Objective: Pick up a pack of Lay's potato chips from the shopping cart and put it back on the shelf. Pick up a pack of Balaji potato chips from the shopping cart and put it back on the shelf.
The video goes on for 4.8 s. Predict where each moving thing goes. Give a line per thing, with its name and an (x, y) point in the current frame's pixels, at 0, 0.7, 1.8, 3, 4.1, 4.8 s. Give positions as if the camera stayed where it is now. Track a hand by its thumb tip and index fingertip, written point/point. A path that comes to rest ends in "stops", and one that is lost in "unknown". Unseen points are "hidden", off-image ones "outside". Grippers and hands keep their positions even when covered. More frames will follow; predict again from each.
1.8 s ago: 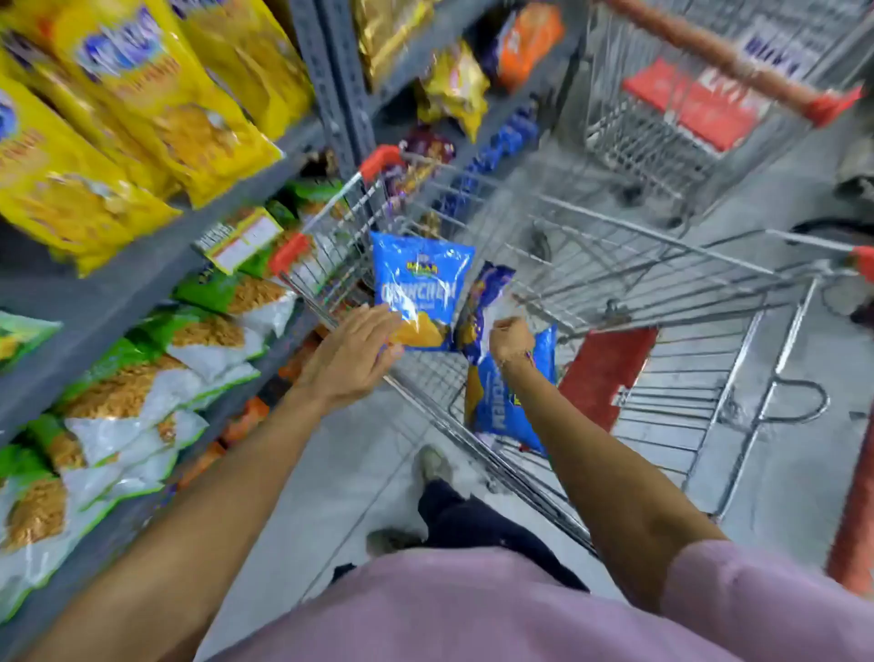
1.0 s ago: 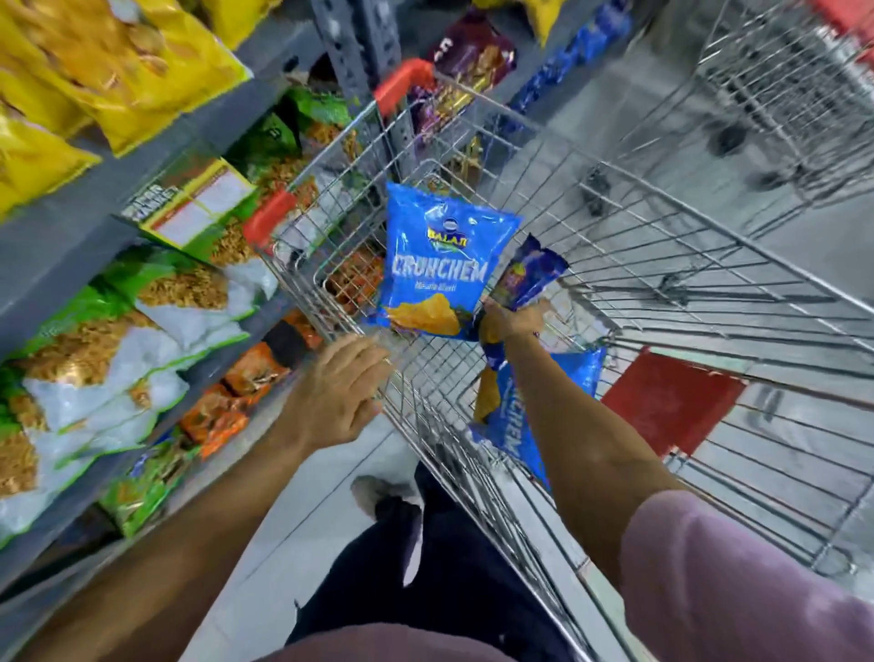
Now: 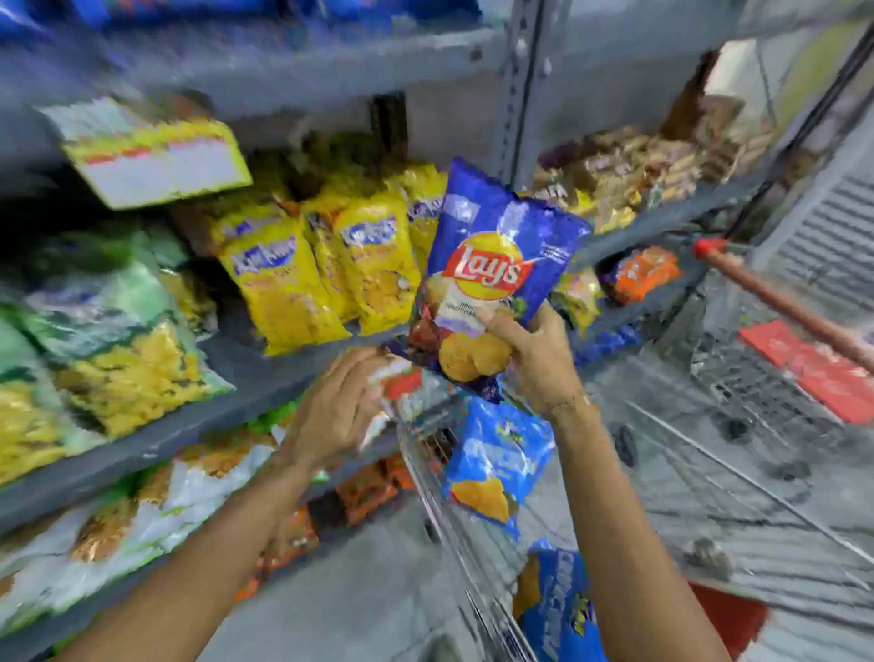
dark blue Lay's chips pack: (488, 280) outside outside hidden hidden hidden
blue Balaji Crunchem chips pack: (497, 461) (497, 461) (497, 461) (497, 461) (509, 450) (535, 187)
left hand: (380, 374)/(384, 363) outside outside (482, 426)/(483, 429) (489, 445)/(486, 432) (471, 197)/(458, 176)
right hand: (475, 314)/(482, 291) outside outside (544, 494)/(539, 490) (518, 481)/(521, 461) (569, 227)/(576, 193)

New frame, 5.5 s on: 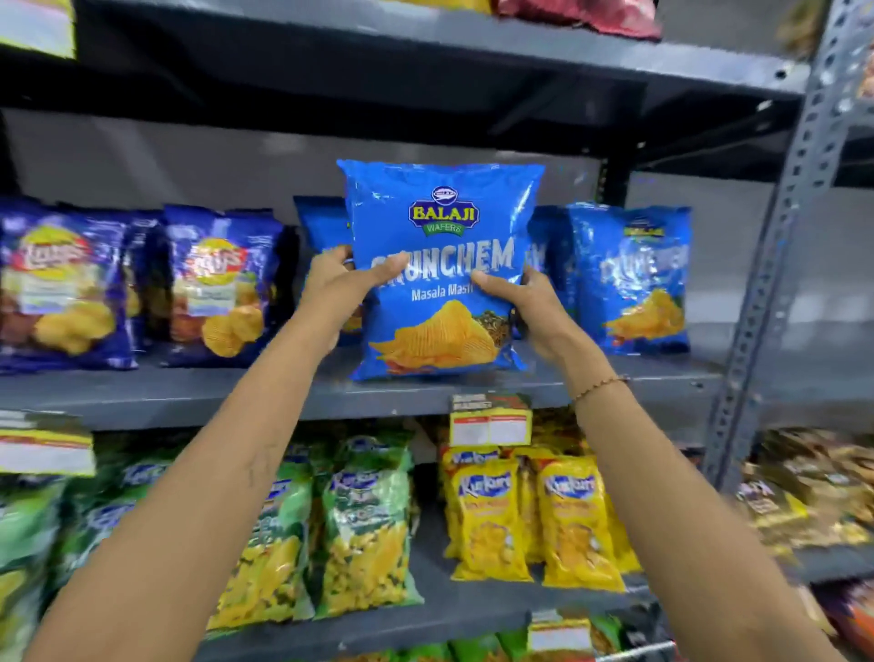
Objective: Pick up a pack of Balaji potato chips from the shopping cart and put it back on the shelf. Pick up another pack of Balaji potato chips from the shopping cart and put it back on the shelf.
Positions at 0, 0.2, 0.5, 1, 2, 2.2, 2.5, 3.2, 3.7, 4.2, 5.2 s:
blue Balaji Crunchem chips pack: (440, 269) (398, 267) (385, 272) stops
blue Balaji Crunchem chips pack: outside outside outside outside outside outside outside outside (774, 529) (621, 283) (540, 277)
left hand: (407, 256)/(394, 255) (367, 252)/(354, 249) (358, 258)/(342, 257) (353, 292)/(346, 287) outside outside outside outside (728, 570)/(714, 538) (599, 318)/(574, 307) (529, 293)/(511, 286)
right hand: (468, 279)/(486, 267) (424, 275)/(449, 266) (410, 280)/(429, 275) (453, 298)/(471, 289) outside outside outside outside (840, 585)/(846, 548) (675, 298)/(669, 282) (578, 273)/(585, 269)

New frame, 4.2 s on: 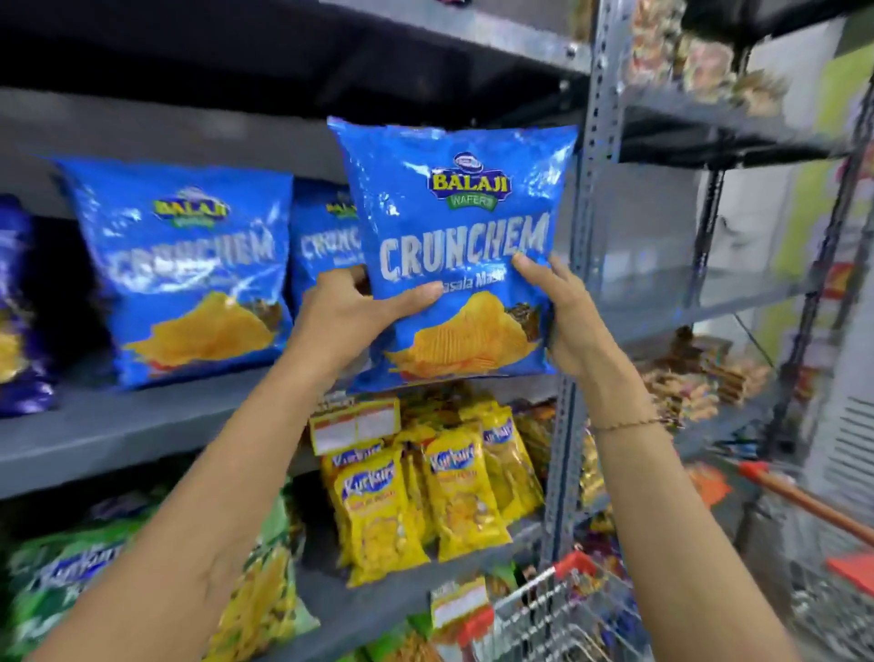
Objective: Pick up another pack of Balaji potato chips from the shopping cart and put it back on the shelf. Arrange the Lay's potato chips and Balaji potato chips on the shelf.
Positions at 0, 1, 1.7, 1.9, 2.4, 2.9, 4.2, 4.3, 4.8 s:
dark blue Lay's chips pack: (14, 307) (14, 307) (14, 307) (14, 307) (14, 307) outside outside stops
blue Balaji Crunchem chips pack: (188, 270) (188, 270) (188, 270) (188, 270) (188, 270) (188, 270) (188, 270) (188, 270) (206, 268)
blue Balaji Crunchem chips pack: (457, 254) (390, 257) stops
left hand: (438, 293)/(418, 284) (379, 275)/(360, 269) (349, 293)/(314, 275) (329, 295)/(316, 282) (107, 312)/(54, 267) outside outside outside (171, 354)/(123, 354)
right hand: (508, 265)/(502, 250) (425, 248)/(436, 245) (435, 267)/(446, 252) (447, 272)/(455, 260) (205, 311)/(198, 296) outside/(46, 387) (9, 376)/(35, 350) (94, 334)/(100, 323) (241, 344)/(297, 296)

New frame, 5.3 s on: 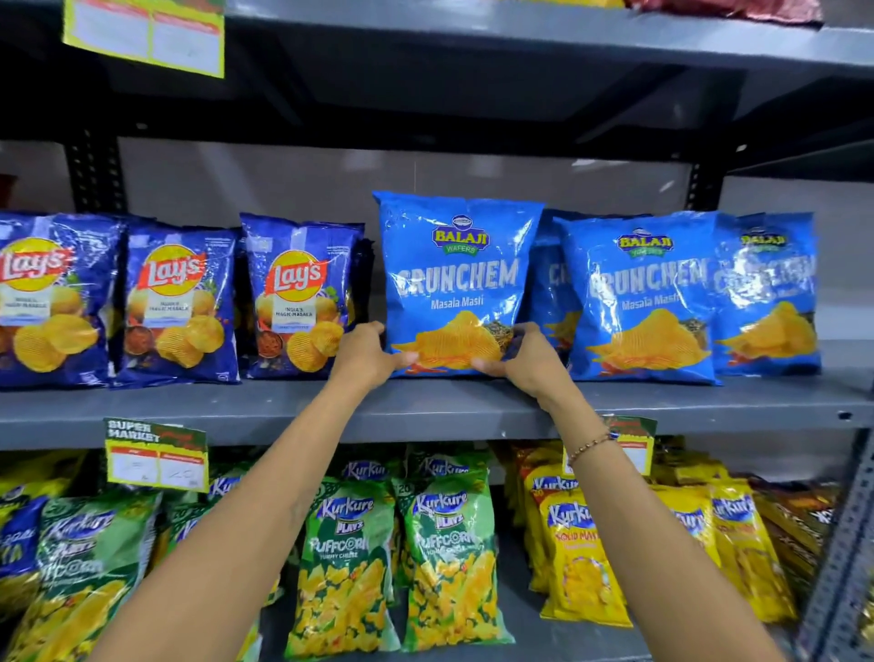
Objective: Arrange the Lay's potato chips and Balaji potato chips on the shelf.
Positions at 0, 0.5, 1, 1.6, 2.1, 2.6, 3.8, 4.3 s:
blue Balaji Crunchem chips pack: (643, 296) (643, 296) (637, 295) (608, 290) (619, 289) (624, 290) (614, 292) (616, 290)
left hand: (420, 353)/(389, 333) (513, 326)/(498, 324) (634, 364)/(596, 341) (603, 360)/(550, 331) (592, 356)/(554, 341) (449, 362)/(377, 332) (608, 369)/(554, 343) (599, 365)/(556, 340)
right hand: (471, 361)/(512, 327) (578, 318)/(594, 306) (675, 367)/(705, 348) (642, 359)/(665, 339) (660, 360)/(691, 342) (484, 373)/(514, 341) (637, 365)/(675, 334) (635, 364)/(671, 341)

